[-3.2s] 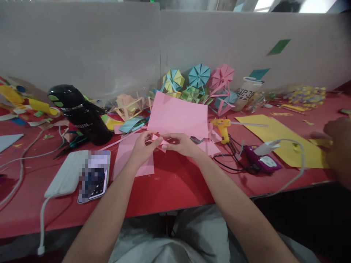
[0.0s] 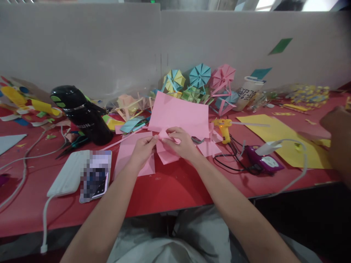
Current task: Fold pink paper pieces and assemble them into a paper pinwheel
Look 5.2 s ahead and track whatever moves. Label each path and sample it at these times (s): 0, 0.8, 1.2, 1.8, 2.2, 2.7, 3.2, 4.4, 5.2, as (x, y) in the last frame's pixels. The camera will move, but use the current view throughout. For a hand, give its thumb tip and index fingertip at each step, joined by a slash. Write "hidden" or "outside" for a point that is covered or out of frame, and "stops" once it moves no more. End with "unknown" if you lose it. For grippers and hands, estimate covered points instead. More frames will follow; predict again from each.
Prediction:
small creased pink paper square: (165, 148) (167, 150) (167, 146) (161, 136) (175, 137) (165, 139) (165, 142) (157, 135) (158, 136)
right hand: (162, 140)/(168, 144) (162, 139)/(171, 145) (161, 141)/(170, 146) (168, 131)/(169, 140) (170, 132)/(171, 136) (167, 139)/(163, 140) (165, 140)/(162, 141) (157, 143)/(154, 140) (163, 138)/(168, 144)

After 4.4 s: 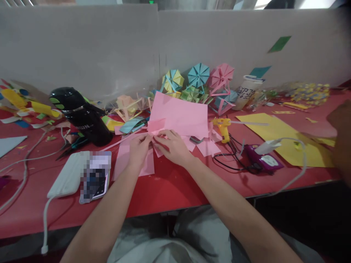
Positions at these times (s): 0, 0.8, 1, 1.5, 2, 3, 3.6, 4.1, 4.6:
small creased pink paper square: (156, 135) (157, 136) (156, 136) (156, 136) (158, 136) (162, 143) (161, 145) (157, 149) (162, 156)
left hand: (155, 134)/(155, 137) (151, 134)/(150, 134) (150, 134)/(148, 134) (149, 133)/(146, 134) (151, 134)/(149, 134) (159, 142)/(154, 135) (158, 138)/(157, 137) (154, 139)/(155, 134) (163, 141)/(164, 141)
right hand: (156, 144)/(153, 140) (162, 138)/(167, 144) (163, 139)/(169, 145) (165, 138)/(171, 142) (167, 134)/(170, 139) (167, 137)/(167, 136) (168, 139)/(162, 134) (163, 140)/(159, 142) (162, 143)/(166, 147)

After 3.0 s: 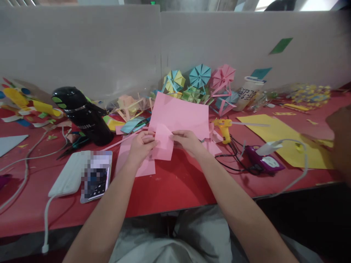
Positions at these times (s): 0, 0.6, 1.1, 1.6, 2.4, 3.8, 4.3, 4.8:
small creased pink paper square: (163, 143) (162, 145) (158, 149) (163, 156) stops
left hand: (160, 143)/(155, 135) (159, 138)/(158, 137) (155, 139)/(156, 134) (164, 141)/(165, 142) (165, 146)/(165, 143) (166, 147)/(166, 143) stops
right hand: (168, 137)/(168, 137) (169, 139)/(163, 134) (165, 140)/(160, 142) (163, 144)/(167, 147) (165, 142)/(167, 144) (164, 142)/(168, 146) stops

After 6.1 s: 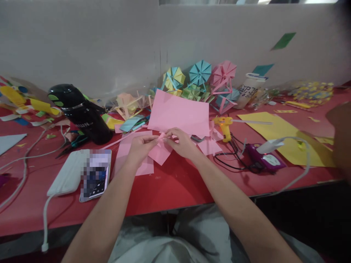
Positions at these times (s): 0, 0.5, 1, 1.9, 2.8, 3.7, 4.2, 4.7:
left hand: (161, 140)/(161, 137) (159, 140)/(159, 138) (158, 137)/(156, 134) (157, 136)/(155, 132) (161, 141)/(160, 138) (164, 139)/(161, 138) (165, 140)/(162, 140) (164, 143)/(160, 145)
right hand: (164, 139)/(166, 140) (168, 135)/(170, 132) (167, 134)/(168, 139) (170, 130)/(176, 140) (166, 133)/(170, 139) (164, 134)/(174, 141) (166, 132)/(168, 138) (167, 132)/(167, 137)

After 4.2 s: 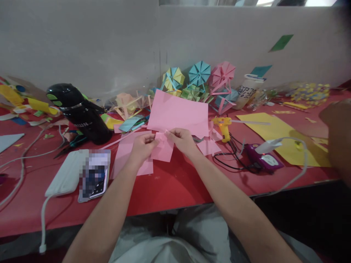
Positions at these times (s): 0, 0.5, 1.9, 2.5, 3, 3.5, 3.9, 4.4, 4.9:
small creased pink paper square: (163, 147) (164, 149) (160, 146) (165, 148) (166, 149) (166, 151) (166, 153) (167, 155) (157, 143)
left hand: (164, 140)/(161, 140) (163, 143)/(159, 145) (158, 140)/(158, 137) (165, 143)/(163, 140) (165, 143)/(164, 139) (165, 144)/(164, 138) (166, 145)/(164, 136) (168, 148)/(166, 138) (155, 138)/(152, 132)
right hand: (165, 132)/(168, 139) (166, 132)/(166, 137) (166, 137)/(167, 140) (166, 136)/(170, 143) (166, 133)/(172, 142) (168, 131)/(167, 141) (161, 139)/(167, 145) (163, 138)/(163, 142) (159, 144)/(159, 133)

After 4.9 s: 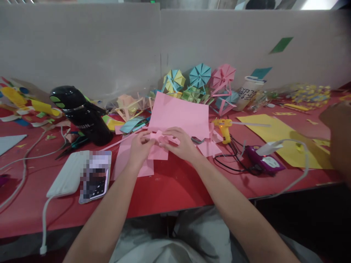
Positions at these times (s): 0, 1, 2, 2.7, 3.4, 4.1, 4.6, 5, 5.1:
small creased pink paper square: (158, 145) (162, 137) (161, 137) (161, 138) (161, 139) (157, 138) (156, 138) (159, 139) (160, 140)
left hand: (156, 140)/(153, 133) (156, 136)/(154, 140) (153, 136)/(152, 141) unknown
right hand: (160, 145)/(159, 134) (167, 134)/(168, 130) (169, 135)/(174, 132) (170, 133)/(172, 136) (169, 134)/(171, 136) (165, 145)/(158, 140) (165, 147)/(154, 141) (167, 140)/(168, 134) (169, 141)/(168, 134)

